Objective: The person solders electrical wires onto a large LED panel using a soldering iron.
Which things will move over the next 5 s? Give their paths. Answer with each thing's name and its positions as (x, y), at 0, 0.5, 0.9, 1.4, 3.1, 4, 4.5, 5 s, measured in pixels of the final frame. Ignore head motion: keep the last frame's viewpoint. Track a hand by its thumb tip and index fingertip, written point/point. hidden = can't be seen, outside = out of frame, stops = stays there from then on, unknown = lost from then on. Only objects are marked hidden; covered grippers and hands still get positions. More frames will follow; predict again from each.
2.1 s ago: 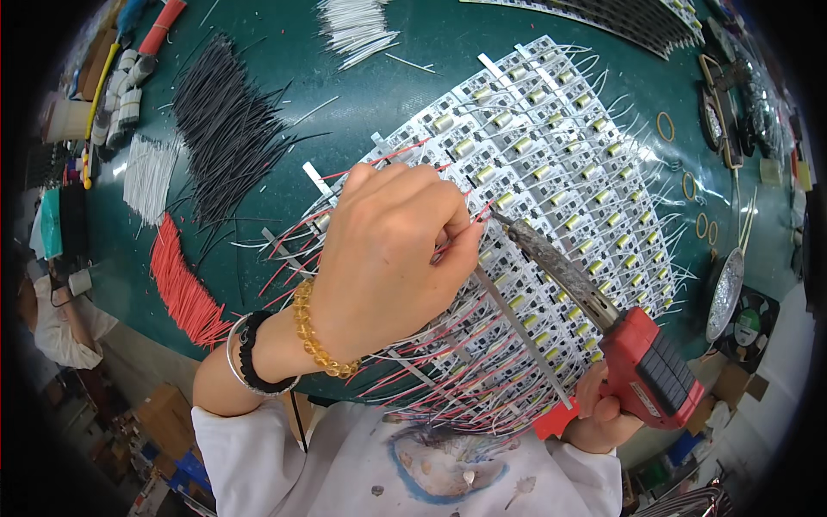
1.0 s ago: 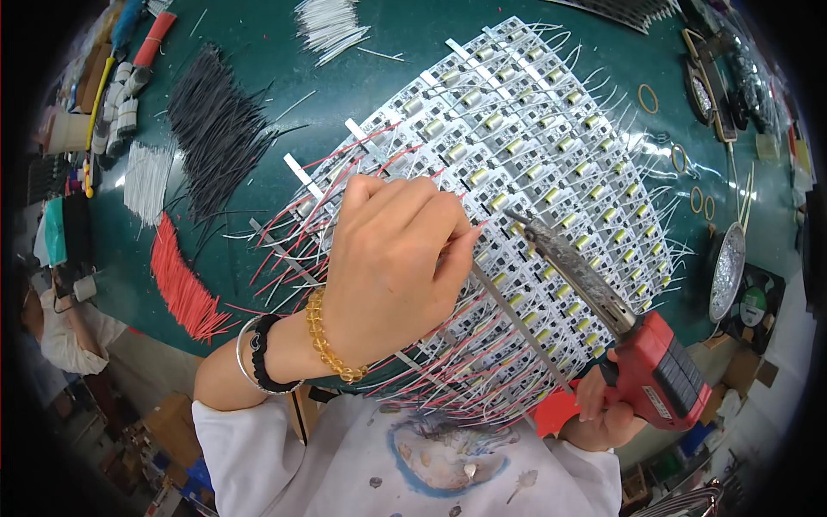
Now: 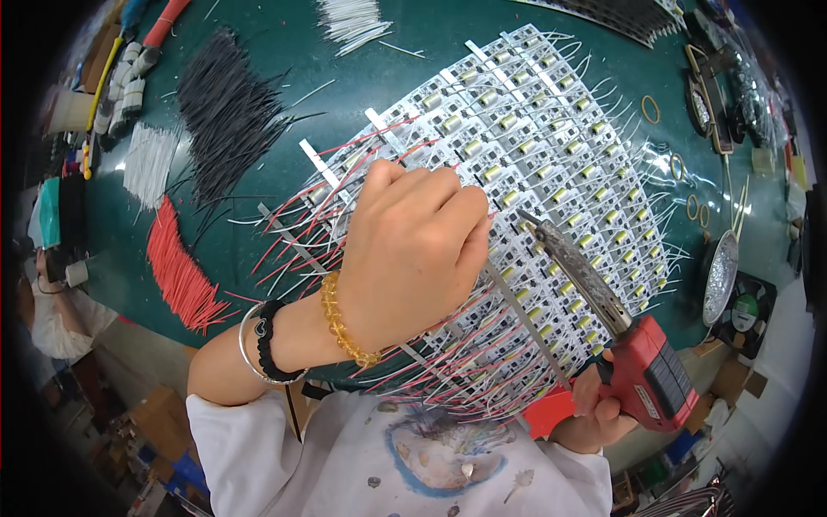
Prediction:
red soldering gun: (636, 346) (671, 313) (665, 323) (656, 336) (626, 351) (649, 366) (622, 374) (629, 378)
small bunch of red wires: hidden hidden hidden (151, 238) (509, 249) (529, 251) (521, 258) (520, 256)
left hand: (476, 222)/(470, 234) (210, 217)/(202, 207) (181, 260)/(175, 260) (144, 242)/(145, 239) (486, 249)/(491, 244) (507, 252)/(505, 255) (510, 264)/(500, 273) (505, 264)/(499, 273)
right hand: (594, 416)/(616, 348) (653, 369)/(650, 320) (656, 373)/(651, 322) (630, 403)/(631, 338) (618, 412)/(611, 360) (622, 426)/(615, 377) (600, 427)/(593, 399) (577, 419)/(584, 415)

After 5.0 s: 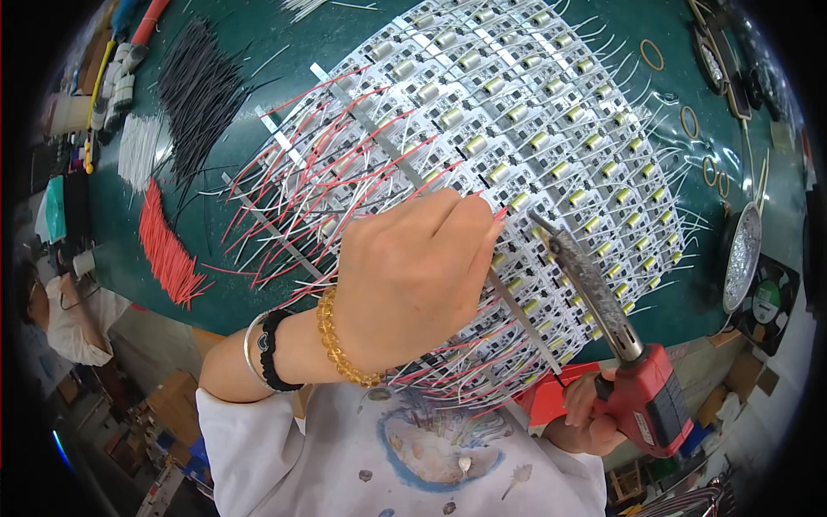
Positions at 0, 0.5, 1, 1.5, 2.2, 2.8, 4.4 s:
red soldering gun: (637, 370) (634, 363) (652, 373) (629, 381) (631, 386) (645, 395) (637, 406)
small bunch of red wires: (498, 217) (496, 219) (524, 254) (517, 244) (516, 241) (525, 276) (546, 296)
left hand: (481, 226)/(471, 236) (477, 218)/(468, 222) (494, 258)/(503, 258) (493, 250)/(493, 257) (506, 256)/(490, 262) (488, 270)/(497, 281) (524, 286)/(519, 305)
right hand: (576, 411)/(583, 408) (596, 439)/(602, 355) (614, 444)/(618, 362) (607, 446)/(609, 372) (571, 421)/(575, 395) (611, 466)/(618, 383) (603, 466)/(609, 394)

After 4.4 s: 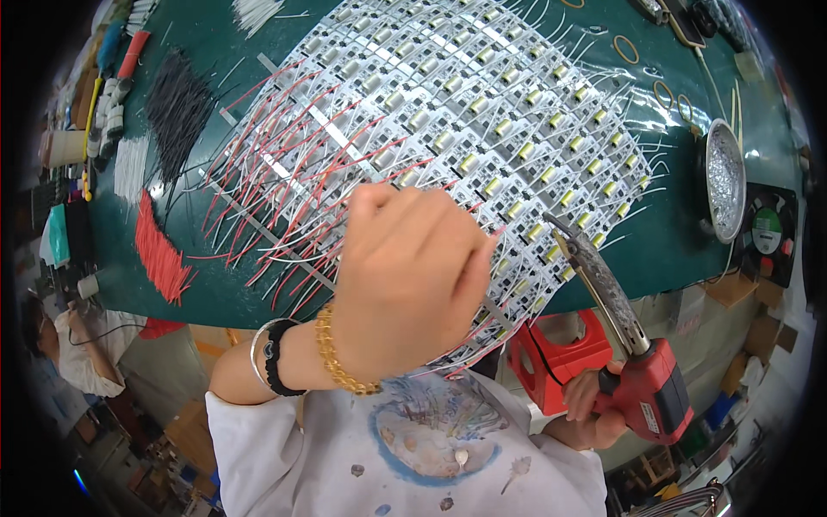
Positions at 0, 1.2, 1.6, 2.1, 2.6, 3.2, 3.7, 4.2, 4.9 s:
red soldering gun: (642, 363) (615, 356) (626, 366) (645, 368) (623, 372) (631, 377) (687, 326) (667, 314) (642, 358)
small bunch of red wires: (495, 234) hidden (500, 230) (495, 228) (516, 244) hidden hidden hidden hidden
right hand: (614, 436)/(609, 355) (589, 421)/(590, 376) (601, 432)/(599, 366) (610, 439)/(610, 359) (599, 440)/(588, 385) (598, 443)/(605, 371) (628, 387)/(617, 322) (644, 368)/(632, 301) (609, 422)/(616, 346)

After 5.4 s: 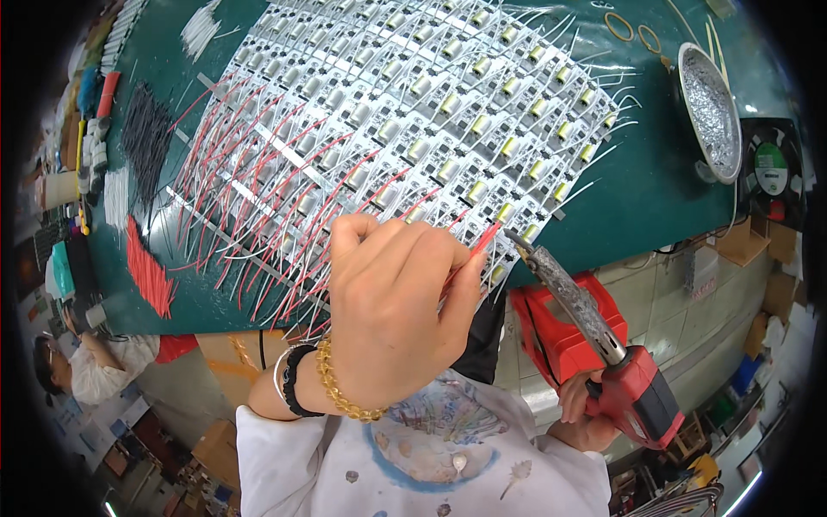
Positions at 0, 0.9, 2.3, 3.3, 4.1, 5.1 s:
red soldering gun: (623, 370) (634, 368) (631, 383) (702, 271) (706, 117) (750, 116)
small bunch of red wires: (478, 246) (474, 247) (500, 260) (132, 254) hidden hidden
left hand: (469, 257)/(456, 273) (464, 260)/(451, 276) (488, 272)/(475, 290) (133, 256)/(133, 256) (165, 118)/(163, 113) (143, 112)/(142, 119)
right hand: (595, 421)/(591, 402) (598, 448)/(594, 363) (600, 453)/(598, 373) (657, 360)/(680, 252) (625, 253)/(737, 238) (609, 218)/(650, 139)

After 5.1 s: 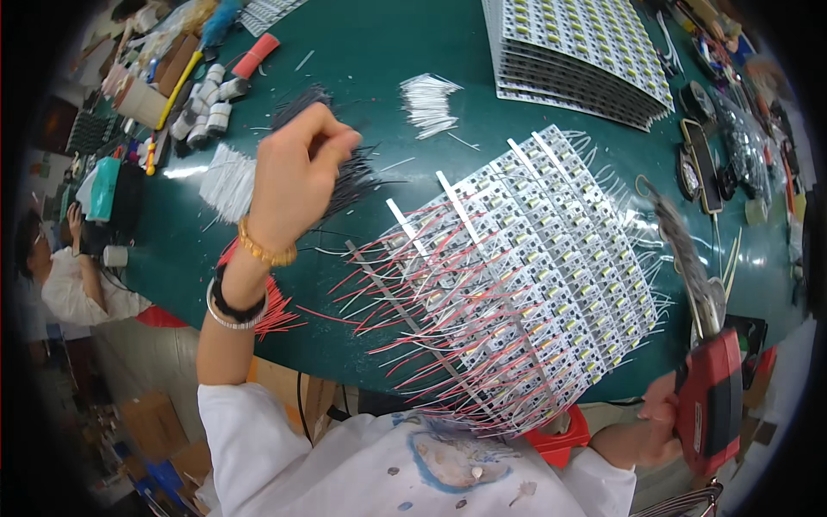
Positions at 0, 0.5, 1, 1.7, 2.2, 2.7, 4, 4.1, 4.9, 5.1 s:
red soldering gun: (709, 355) (616, 254) (599, 264) (600, 264) (599, 267) (615, 262) hidden hidden (628, 307) (627, 316)
small bunch of black wires: (351, 150) (458, 193) (457, 196) (458, 196) (458, 196) (453, 196) (475, 210) (475, 210) (432, 204) (498, 226)
left hand: (347, 141)/(341, 146) (458, 199)/(443, 200) (456, 203)/(440, 206) (457, 201)/(440, 206) (455, 202)/(439, 205) (455, 203)/(438, 204) (469, 215)/(456, 219) (469, 216)/(455, 219) (413, 206)/(401, 204) (485, 231)/(472, 230)
right hand: (645, 385)/(667, 350) (610, 328)/(602, 275) (592, 335)/(583, 295) (594, 331)/(588, 290) (584, 337)/(587, 300) (613, 329)/(600, 286) unknown

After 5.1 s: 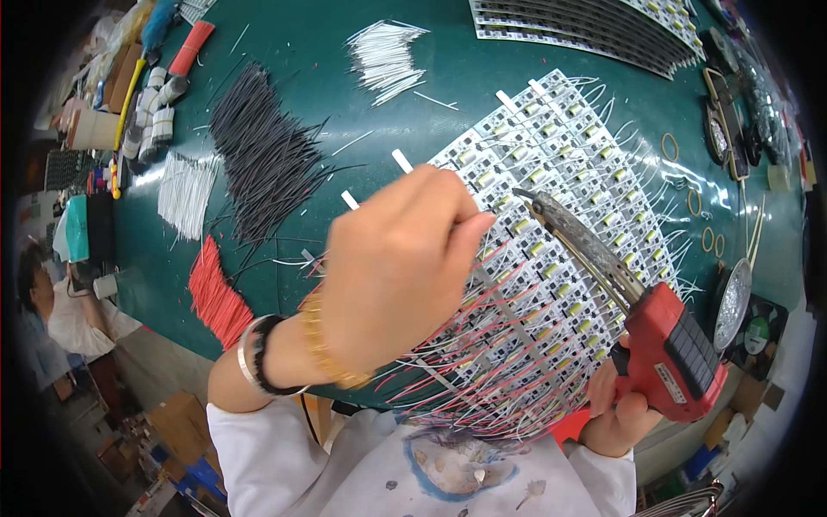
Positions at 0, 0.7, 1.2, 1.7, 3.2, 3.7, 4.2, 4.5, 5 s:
red soldering gun: (653, 319) (630, 323) (641, 330) (659, 354) (643, 355) (648, 368) (632, 365) (645, 367) (658, 384)
small bunch of black wires: (491, 216) (479, 211) (477, 212) (507, 233) (489, 237) (513, 262) (509, 255) (511, 257) (464, 261)
left hand: (474, 222)/(455, 225) (466, 223)/(454, 218) (467, 220)/(455, 218) (483, 238)/(480, 237) (478, 235)/(462, 240) (495, 265)/(489, 271) (491, 261)/(485, 268) (495, 260)/(489, 266) (427, 274)/(445, 267)
right hand: (636, 408)/(622, 329) (593, 399)/(621, 344) (629, 416)/(630, 337) (639, 429)/(640, 353) (625, 429)/(638, 355) (621, 459)/(621, 378) (600, 428)/(604, 412) (596, 413)/(612, 382) (623, 449)/(638, 380)

